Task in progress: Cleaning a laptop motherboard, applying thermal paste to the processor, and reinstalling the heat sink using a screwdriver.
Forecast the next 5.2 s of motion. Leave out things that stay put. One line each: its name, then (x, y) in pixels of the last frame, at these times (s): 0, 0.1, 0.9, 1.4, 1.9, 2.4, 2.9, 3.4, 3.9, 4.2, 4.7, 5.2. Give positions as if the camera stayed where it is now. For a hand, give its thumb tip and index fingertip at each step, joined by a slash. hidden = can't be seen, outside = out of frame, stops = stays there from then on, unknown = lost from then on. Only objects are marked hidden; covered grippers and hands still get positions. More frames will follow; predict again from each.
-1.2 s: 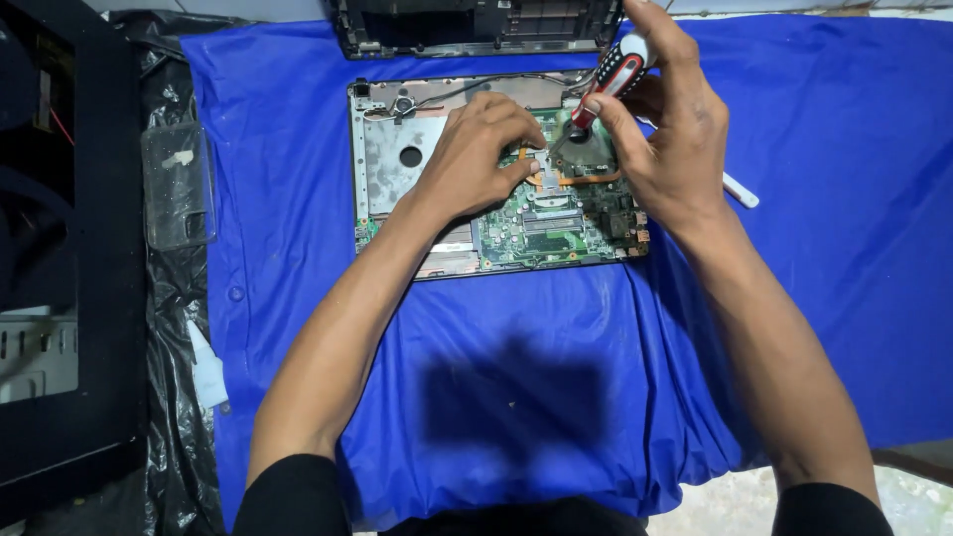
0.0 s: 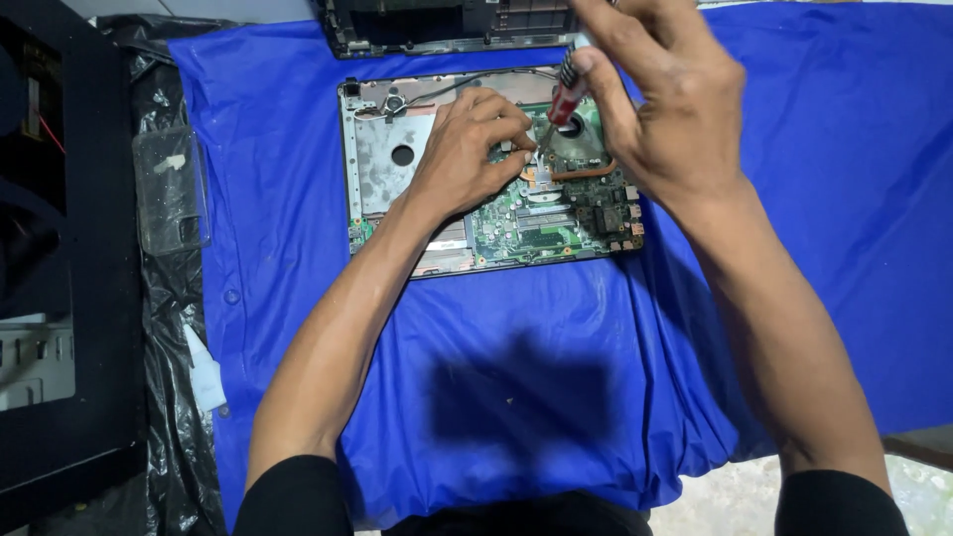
left hand: (529, 160)/(529, 151) (528, 160)/(529, 151) (529, 159)/(528, 150) (569, 152)/(558, 55) (563, 71)/outside (581, 32)/(579, 23) (568, 35)/(565, 17) (563, 56)/(574, 25) (552, 45)/(582, 18) (561, 50)/(577, 42) (570, 58)/(578, 34) (556, 86)/(611, 45)
right hand: (590, 49)/outside (594, 43)/outside (597, 24)/(585, 4) (536, 49)/(615, 63) (661, 54)/(668, 94) (662, 127)/(666, 118) (661, 127)/(663, 115) (659, 128)/(663, 116) (659, 129)/(662, 115) (659, 130)/(662, 116) (658, 131)/(662, 116) (615, 137)/(649, 64)

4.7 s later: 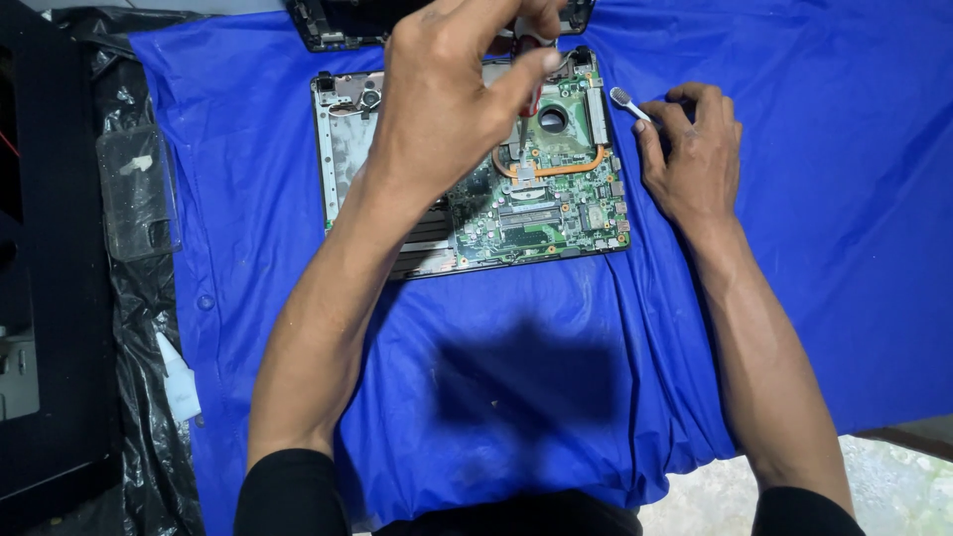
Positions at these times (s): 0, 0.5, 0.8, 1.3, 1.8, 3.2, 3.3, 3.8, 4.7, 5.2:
red, black and white screwdriver: (530, 92) (542, 95) (555, 85) (522, 120) (526, 127) (520, 130) (521, 131) (519, 133) (499, 138) (500, 135)
left hand: (541, 51)/(548, 26) (527, 82)/(582, 38) (523, 86)/(514, 40) (506, 154)/(503, 97) stops
right hand: (643, 122)/(647, 108) (595, 131)/(628, 55) (549, 83)/outside (507, 126)/(546, 24) (510, 133)/(549, 41) (509, 137)/(542, 53) (510, 137)/(541, 55) (509, 137)/(538, 56) (509, 103)/(491, 42) (513, 100)/(495, 24)

